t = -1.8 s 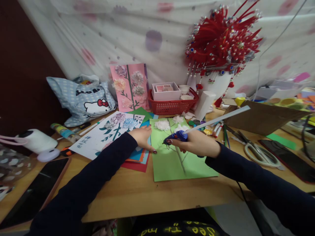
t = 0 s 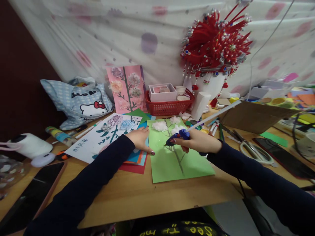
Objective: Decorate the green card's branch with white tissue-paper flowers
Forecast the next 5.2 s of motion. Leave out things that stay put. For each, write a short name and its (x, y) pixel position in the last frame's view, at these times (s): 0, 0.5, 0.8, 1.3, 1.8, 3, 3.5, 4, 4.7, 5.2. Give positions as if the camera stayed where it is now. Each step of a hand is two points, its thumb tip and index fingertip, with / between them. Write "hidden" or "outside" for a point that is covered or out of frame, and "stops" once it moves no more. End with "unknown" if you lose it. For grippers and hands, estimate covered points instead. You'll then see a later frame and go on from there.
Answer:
blue hot glue gun: (182, 134) (183, 131) (182, 133) (182, 133) (182, 134) (183, 136) (181, 137) (178, 135) (171, 134) (170, 133)
right hand: (174, 140)/(187, 151) (173, 136)/(185, 146) (173, 138)/(179, 144) (173, 138)/(182, 146) (173, 140)/(185, 150) (174, 142)/(187, 152) (171, 144)/(183, 153) (168, 143)/(180, 152) (162, 142)/(177, 151) (161, 141)/(174, 150)

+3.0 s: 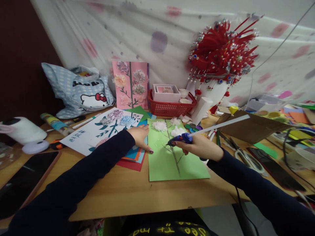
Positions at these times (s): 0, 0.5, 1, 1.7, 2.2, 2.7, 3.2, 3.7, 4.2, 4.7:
blue hot glue gun: (185, 138) (183, 139) (179, 137) (172, 135) (172, 133) (170, 134) (173, 131) stops
right hand: (175, 143)/(186, 154) (172, 144)/(182, 154) (169, 143)/(180, 153) (163, 141)/(177, 152) (162, 140)/(174, 151) (161, 140)/(173, 151) (162, 137)/(174, 148) (161, 134)/(172, 145) stops

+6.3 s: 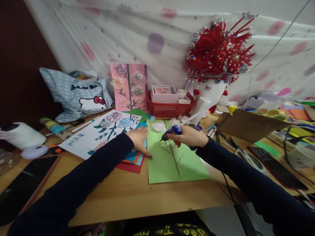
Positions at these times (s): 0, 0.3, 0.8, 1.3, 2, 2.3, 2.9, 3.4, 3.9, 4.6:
blue hot glue gun: (175, 130) (176, 132) (180, 133) (179, 134) (180, 138) (180, 138) (180, 137) (174, 136) (172, 138) (176, 137)
right hand: (167, 135)/(177, 145) (168, 136)/(179, 147) (169, 138)/(181, 149) (171, 140)/(183, 151) (171, 145)/(180, 153) (170, 146)/(181, 155) (170, 144)/(182, 154) (165, 144)/(176, 154) (163, 144)/(175, 154) (168, 143)/(179, 154)

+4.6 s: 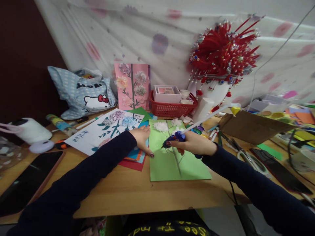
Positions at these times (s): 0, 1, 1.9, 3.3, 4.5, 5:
blue hot glue gun: (178, 136) (186, 135) (184, 133) (177, 131) (179, 132) (183, 133)
right hand: (170, 142)/(181, 153) (176, 140)/(186, 149) (174, 138)/(184, 147) (167, 135)/(173, 142) (171, 136)/(180, 146) (173, 136)/(183, 148)

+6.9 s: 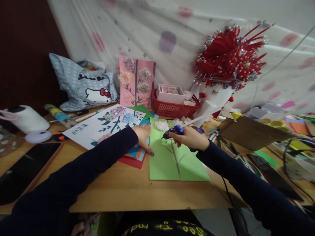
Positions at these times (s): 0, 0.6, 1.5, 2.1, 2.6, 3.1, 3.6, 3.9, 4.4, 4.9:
right hand: (168, 133)/(178, 144) (172, 134)/(182, 147) (173, 134)/(182, 145) (164, 135)/(170, 141) (163, 136)/(170, 142) (164, 133)/(173, 143) (163, 133)/(174, 143) (163, 134)/(174, 145) (164, 136)/(173, 146) (164, 138)/(173, 149)

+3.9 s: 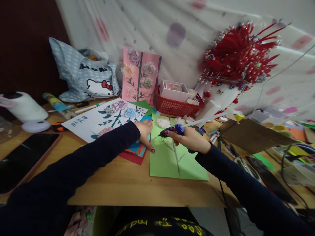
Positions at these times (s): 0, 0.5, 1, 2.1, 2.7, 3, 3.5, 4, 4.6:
blue hot glue gun: (177, 129) (176, 130) (177, 133) (178, 136) (177, 134) (183, 135) (186, 131) (185, 125) (256, 149)
right hand: (166, 132)/(176, 144) (166, 133)/(175, 144) (167, 135)/(175, 147) (167, 140)/(176, 149) (168, 139)/(176, 148) (171, 139)/(180, 149) (174, 135)/(183, 147) (176, 126)/(179, 140) (244, 143)/(236, 147)

